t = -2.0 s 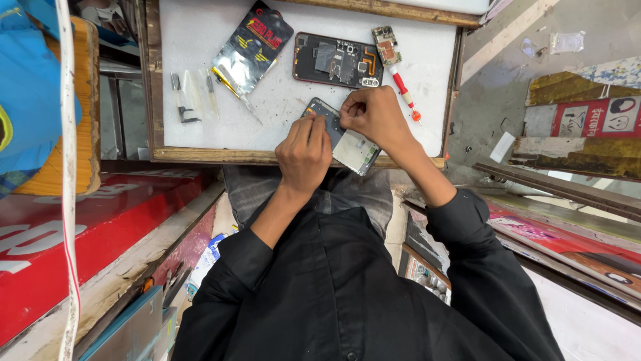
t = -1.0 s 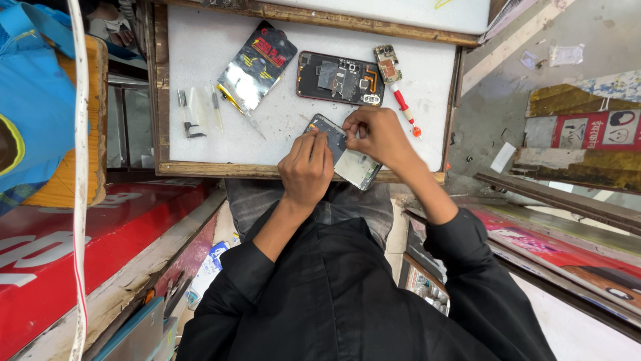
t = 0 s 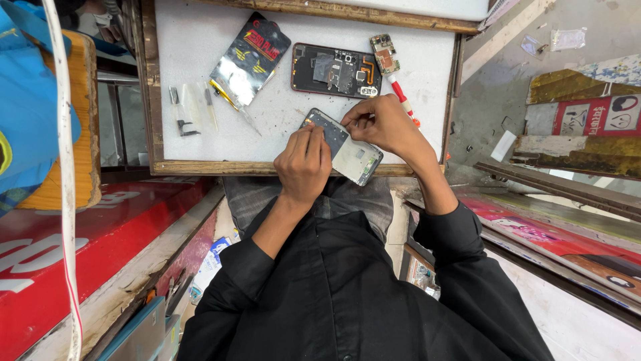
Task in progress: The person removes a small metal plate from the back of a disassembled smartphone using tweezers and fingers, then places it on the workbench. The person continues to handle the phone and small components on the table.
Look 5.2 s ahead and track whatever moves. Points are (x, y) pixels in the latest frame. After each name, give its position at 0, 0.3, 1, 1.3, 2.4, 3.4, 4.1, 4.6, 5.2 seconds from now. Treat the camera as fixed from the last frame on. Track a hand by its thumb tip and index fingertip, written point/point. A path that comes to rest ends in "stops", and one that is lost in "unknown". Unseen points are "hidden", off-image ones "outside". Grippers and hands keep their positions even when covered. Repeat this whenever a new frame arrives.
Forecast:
phone display frame with grey metal back: (340, 147) (342, 148) (341, 147) (342, 153) (355, 147) stops
left hand: (320, 136)/(320, 127) (320, 136)/(319, 127) (319, 134)/(320, 126) (327, 139)/(325, 128) (352, 133)/(352, 126) (344, 128)/(344, 121) (349, 131)/(351, 124) stops
right hand: (349, 130)/(342, 120) (344, 129)/(342, 120) (341, 125)/(339, 117) (348, 144)/(355, 114) (349, 177)/(369, 129) stops

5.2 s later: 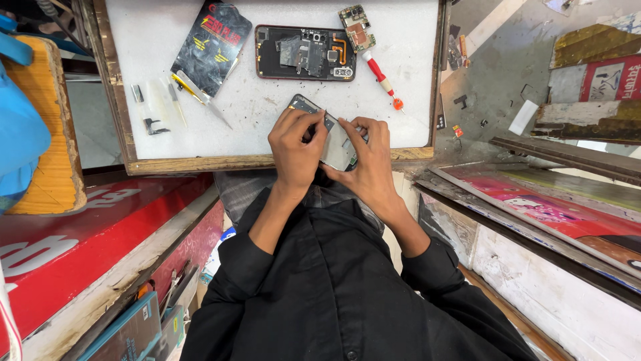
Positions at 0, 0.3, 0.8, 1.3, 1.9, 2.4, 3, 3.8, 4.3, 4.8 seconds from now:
phone display frame with grey metal back: (327, 134) (327, 134) (324, 134) (328, 131) (376, 119) (327, 102) (312, 124) (307, 127) (307, 122) (304, 122)
small thin metal plate: (311, 129) (306, 128) (297, 122) (252, 104) (247, 101) (215, 116) (319, 111) (340, 119) (350, 109) hidden
left hand: (321, 119)/(321, 112) (317, 115)/(316, 109) (302, 110)/(301, 104) (254, 106)/(247, 97) (252, 108)/(244, 91) (223, 114)/(218, 105) (322, 114)/(321, 101) (348, 114)/(350, 105) (342, 117)/(353, 110) (341, 111)/(343, 105)
right hand: (326, 168)/(342, 118) (327, 169)/(343, 119) (325, 169)/(342, 119) (327, 166)/(360, 116) (333, 116)/(379, 90) (333, 140)/(354, 76) (342, 155)/(366, 87) (347, 152)/(382, 76) (346, 151)/(379, 72) (344, 151)/(392, 78)

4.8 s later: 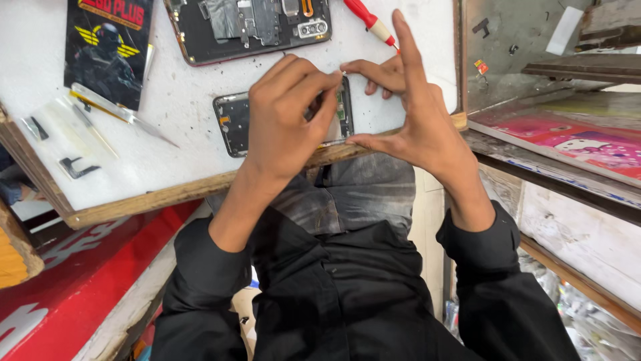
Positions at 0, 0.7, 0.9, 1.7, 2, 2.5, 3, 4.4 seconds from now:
phone display frame with grey metal back: (283, 117) (285, 113) (286, 115) (285, 99) (288, 99) (288, 99) (284, 100) (289, 102)
left hand: (333, 88)/(333, 79) (337, 96)/(343, 89) (338, 95)/(344, 90) (339, 119)/(353, 106) (341, 125)/(353, 113) (341, 123)/(354, 113) (346, 117)/(355, 105) (333, 92)/(338, 80)
right hand: (349, 141)/(402, 17) (350, 138)/(409, 18) (350, 138)/(404, 17) (358, 119)/(368, 34) (363, 118)/(360, 31) (364, 112)/(362, 34) (369, 106)/(359, 32) (357, 125)/(357, 39)

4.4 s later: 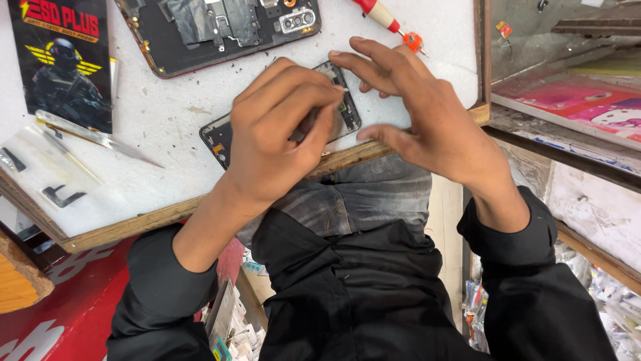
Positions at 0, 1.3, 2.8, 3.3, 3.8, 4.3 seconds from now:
phone display frame with grey metal back: (281, 119) (325, 163) (342, 161) (340, 164) (340, 160) (339, 157)
small thin metal plate: (335, 92) (221, 111) stops
metal tweezers: (100, 138) (199, 189) (243, 144) (259, 137) (238, 153) (243, 147)
left hand: (331, 104)/(335, 91) (216, 169)/(212, 168) (267, 130)/(265, 134) (281, 130)/(272, 119) (267, 136)/(260, 142) (269, 127)/(260, 131)
right hand: (361, 135)/(355, 41) (320, 131)/(302, 101) (330, 121)/(317, 99) (328, 128)/(313, 112) (329, 122)/(318, 107) (330, 118)/(318, 98)

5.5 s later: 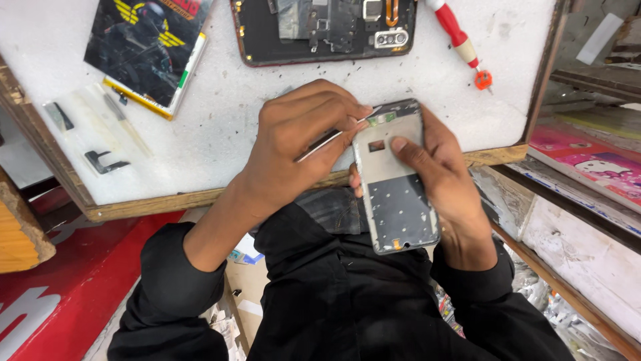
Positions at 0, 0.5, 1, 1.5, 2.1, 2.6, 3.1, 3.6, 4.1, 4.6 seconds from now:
metal tweezers: (339, 133) (365, 140) (381, 143) (376, 145) (379, 139) (363, 146) (340, 108) (323, 113) (306, 126) (329, 119)
left hand: (360, 133)/(354, 130) (381, 135)/(373, 134) (406, 124)/(387, 128) (404, 123)/(387, 130) (401, 121)/(387, 121) (388, 121)/(374, 125) (369, 109)/(353, 104) (350, 113)/(339, 102) (334, 126)/(330, 114) (353, 122)/(349, 107)
right hand: (394, 141)/(375, 119) (396, 144)/(383, 120) (390, 142)/(385, 103) (391, 145)/(386, 105) (391, 141)/(386, 107) (392, 141)/(384, 116) (390, 135)/(377, 117) (384, 138)/(371, 118) (384, 138)/(370, 114) (383, 141)/(366, 115)

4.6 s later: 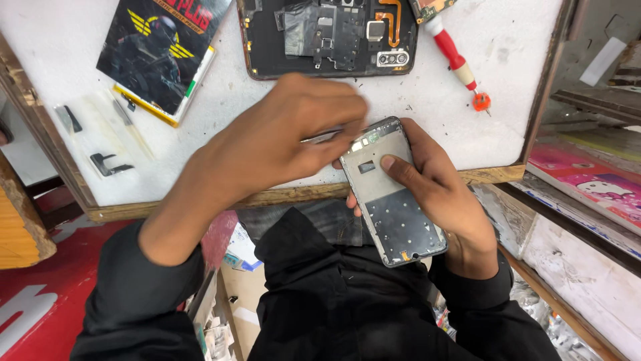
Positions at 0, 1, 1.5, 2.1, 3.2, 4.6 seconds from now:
metal tweezers: (333, 134) (325, 138) (314, 138) (321, 121) (321, 139) (332, 130)
left hand: (356, 138)/(352, 123) (353, 143)/(354, 126) (313, 131)/(337, 125) (329, 125)/(344, 126) (323, 142)/(332, 136) (336, 134)/(345, 128)

